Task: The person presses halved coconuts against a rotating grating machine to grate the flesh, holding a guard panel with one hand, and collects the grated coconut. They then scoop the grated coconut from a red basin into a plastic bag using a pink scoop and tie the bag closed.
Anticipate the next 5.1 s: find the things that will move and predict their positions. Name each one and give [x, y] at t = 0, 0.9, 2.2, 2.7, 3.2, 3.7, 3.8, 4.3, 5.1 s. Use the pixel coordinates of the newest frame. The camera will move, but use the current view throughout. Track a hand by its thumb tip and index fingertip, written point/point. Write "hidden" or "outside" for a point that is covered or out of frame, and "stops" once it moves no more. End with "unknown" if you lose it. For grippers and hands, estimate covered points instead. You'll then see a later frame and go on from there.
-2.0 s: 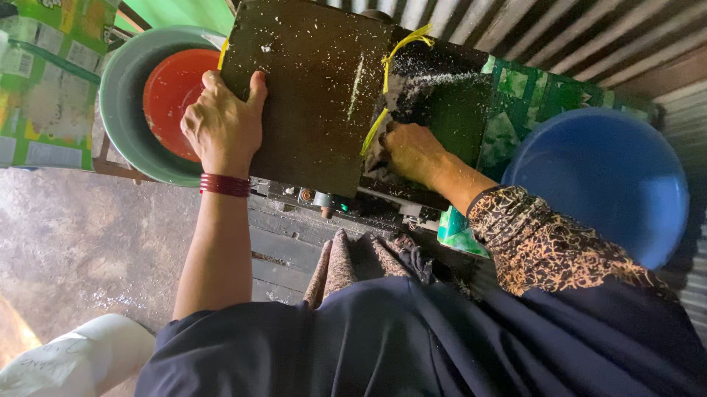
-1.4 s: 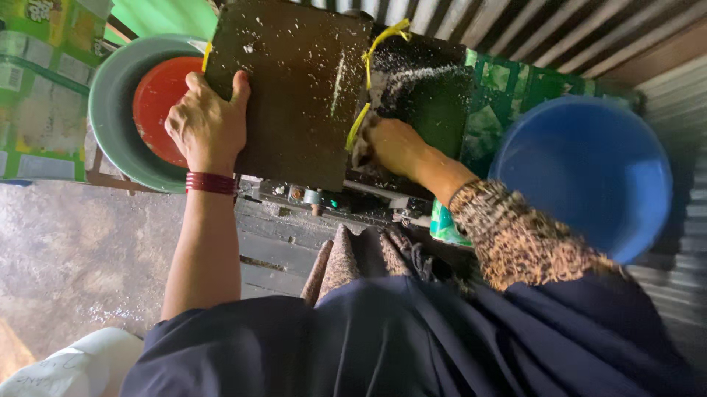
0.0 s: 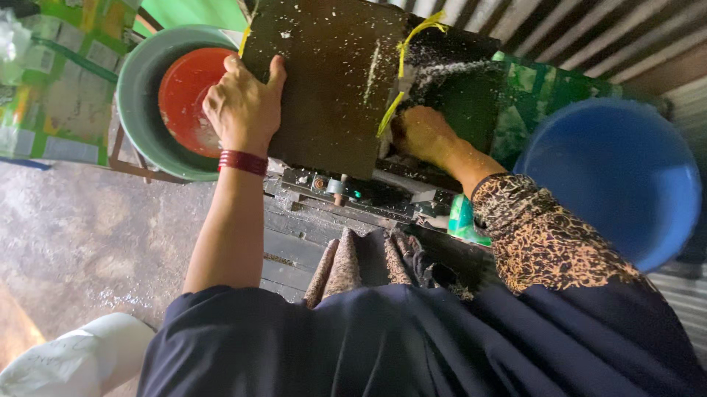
left hand: [278, 62]/[238, 74] [268, 37]/[223, 49] [401, 236]/[405, 215] outside/[461, 383] outside outside outside outside outside
right hand: [395, 140]/[399, 136] [446, 121]/[447, 110] outside outside outside outside outside outside outside

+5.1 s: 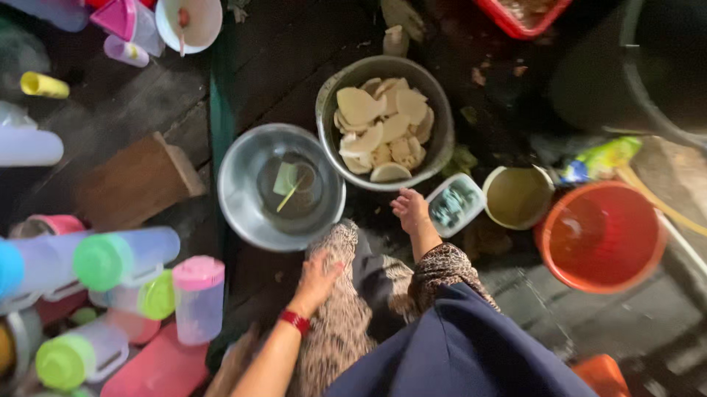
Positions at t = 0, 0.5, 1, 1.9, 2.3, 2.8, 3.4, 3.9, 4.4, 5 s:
grey basin of coconut pieces: [384, 124] [404, 155] [451, 320] outside outside outside outside outside outside outside
left hand: [348, 258]/[328, 241] [380, 187]/[383, 189] [390, 368]/[390, 363] outside outside outside outside outside outside outside
right hand: [400, 180]/[395, 184] [413, 199]/[415, 196] outside/[458, 395] outside outside outside outside outside outside outside

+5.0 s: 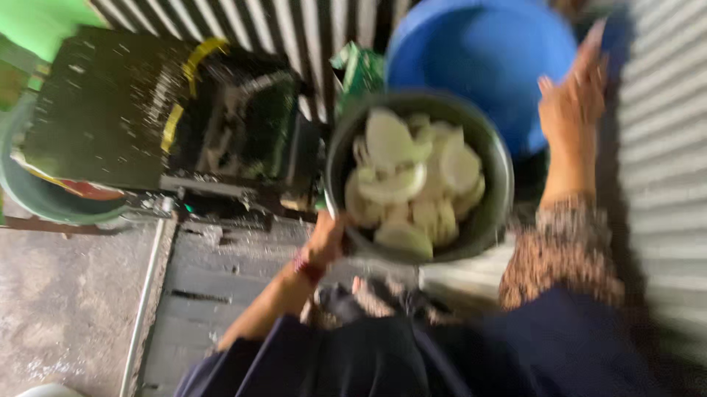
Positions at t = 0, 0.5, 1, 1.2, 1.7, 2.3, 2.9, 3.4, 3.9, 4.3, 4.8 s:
grey basin of coconut pieces: [419, 176] [428, 151] stops
blue plastic basin: [482, 68] [482, 37] stops
brown-speckled coconut piece: hidden hidden [427, 124] [439, 123] [430, 133] [244, 113] [250, 129] [240, 129] [241, 132] [246, 131] [240, 137]
left hand: [350, 215]/[358, 216] [300, 281]/[294, 243] [134, 256]/[121, 243] [64, 201]/[45, 187] [82, 115]/[33, 103] [101, 107]/[42, 82] [100, 99]/[41, 82] [102, 103]/[43, 88] stops
right hand: [544, 87]/[601, 40] [420, 133]/[415, 116] [436, 138]/[440, 135] [451, 139]/[462, 145] [447, 134]/[451, 101] [248, 127]/[249, 96] [252, 142]/[264, 111] [247, 140]/[240, 103] [250, 145]/[247, 116] [254, 142]/[269, 135] [250, 150]/[257, 144]

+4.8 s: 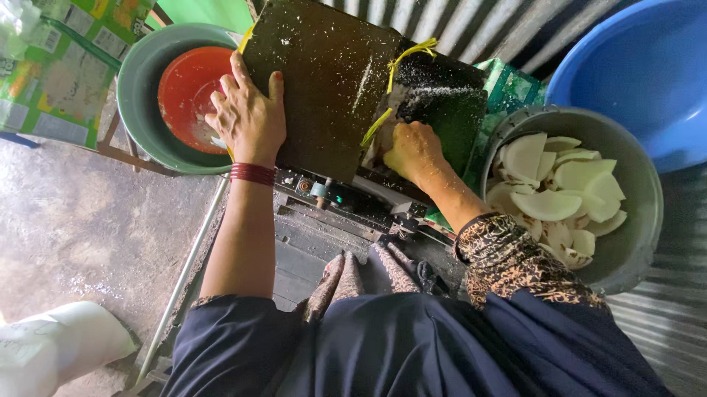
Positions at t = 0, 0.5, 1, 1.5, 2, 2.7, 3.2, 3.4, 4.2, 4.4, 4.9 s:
right hand: [392, 153]/[398, 148] [420, 144]/[419, 142] [400, 147]/[406, 136] [397, 144]/[399, 137] [389, 140]/[409, 136] [400, 153]/[398, 143] [401, 150]/[402, 150] [399, 151]/[401, 152] [397, 144]/[411, 147] [396, 146]/[407, 147] [386, 142]/[394, 145]

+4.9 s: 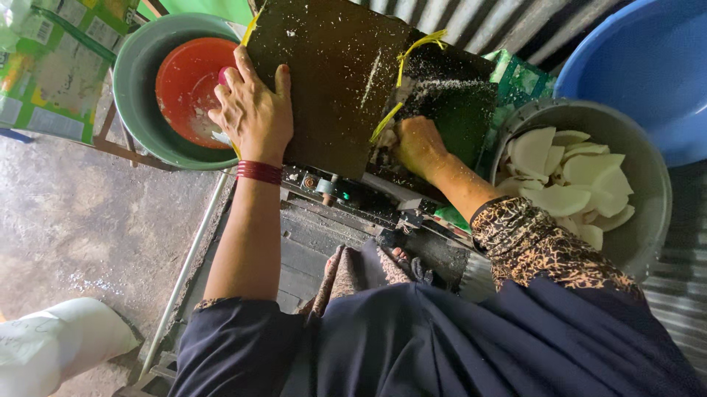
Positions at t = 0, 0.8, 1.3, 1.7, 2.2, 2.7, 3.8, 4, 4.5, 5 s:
white coconut wedge: [611, 191] [611, 191] [617, 189] [449, 130] [394, 134] [390, 136] stops
left hand: [284, 68]/[233, 45] [272, 77]/[228, 56] [272, 76]/[226, 55] [280, 62]/[231, 41] [282, 63]/[233, 42] stops
right hand: [390, 138]/[398, 141] [484, 127]/[481, 118] [628, 177]/[636, 168] [464, 139]/[461, 103] [418, 141]/[421, 136] [411, 148]/[412, 142] [404, 141]/[407, 129] [393, 147]/[404, 125] [413, 137]/[415, 133] [401, 140]/[407, 140]

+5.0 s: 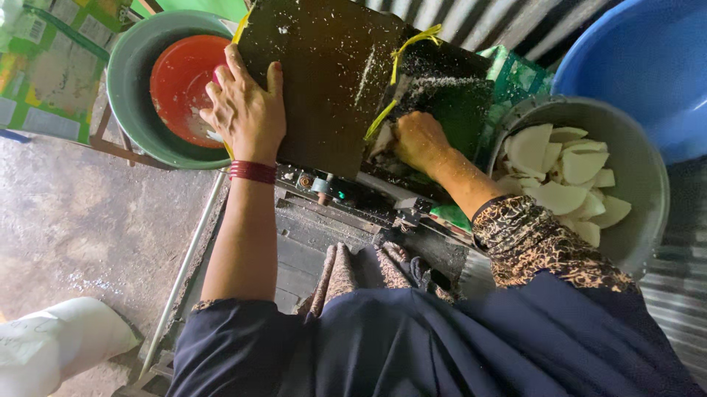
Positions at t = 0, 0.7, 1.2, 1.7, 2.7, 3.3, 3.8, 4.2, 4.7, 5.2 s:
left hand: [276, 67]/[228, 48] [278, 65]/[228, 44] [271, 68]/[202, 28] outside outside outside outside outside outside outside
right hand: [398, 140]/[404, 140] [390, 140]/[399, 138] [388, 124]/[390, 117] unknown

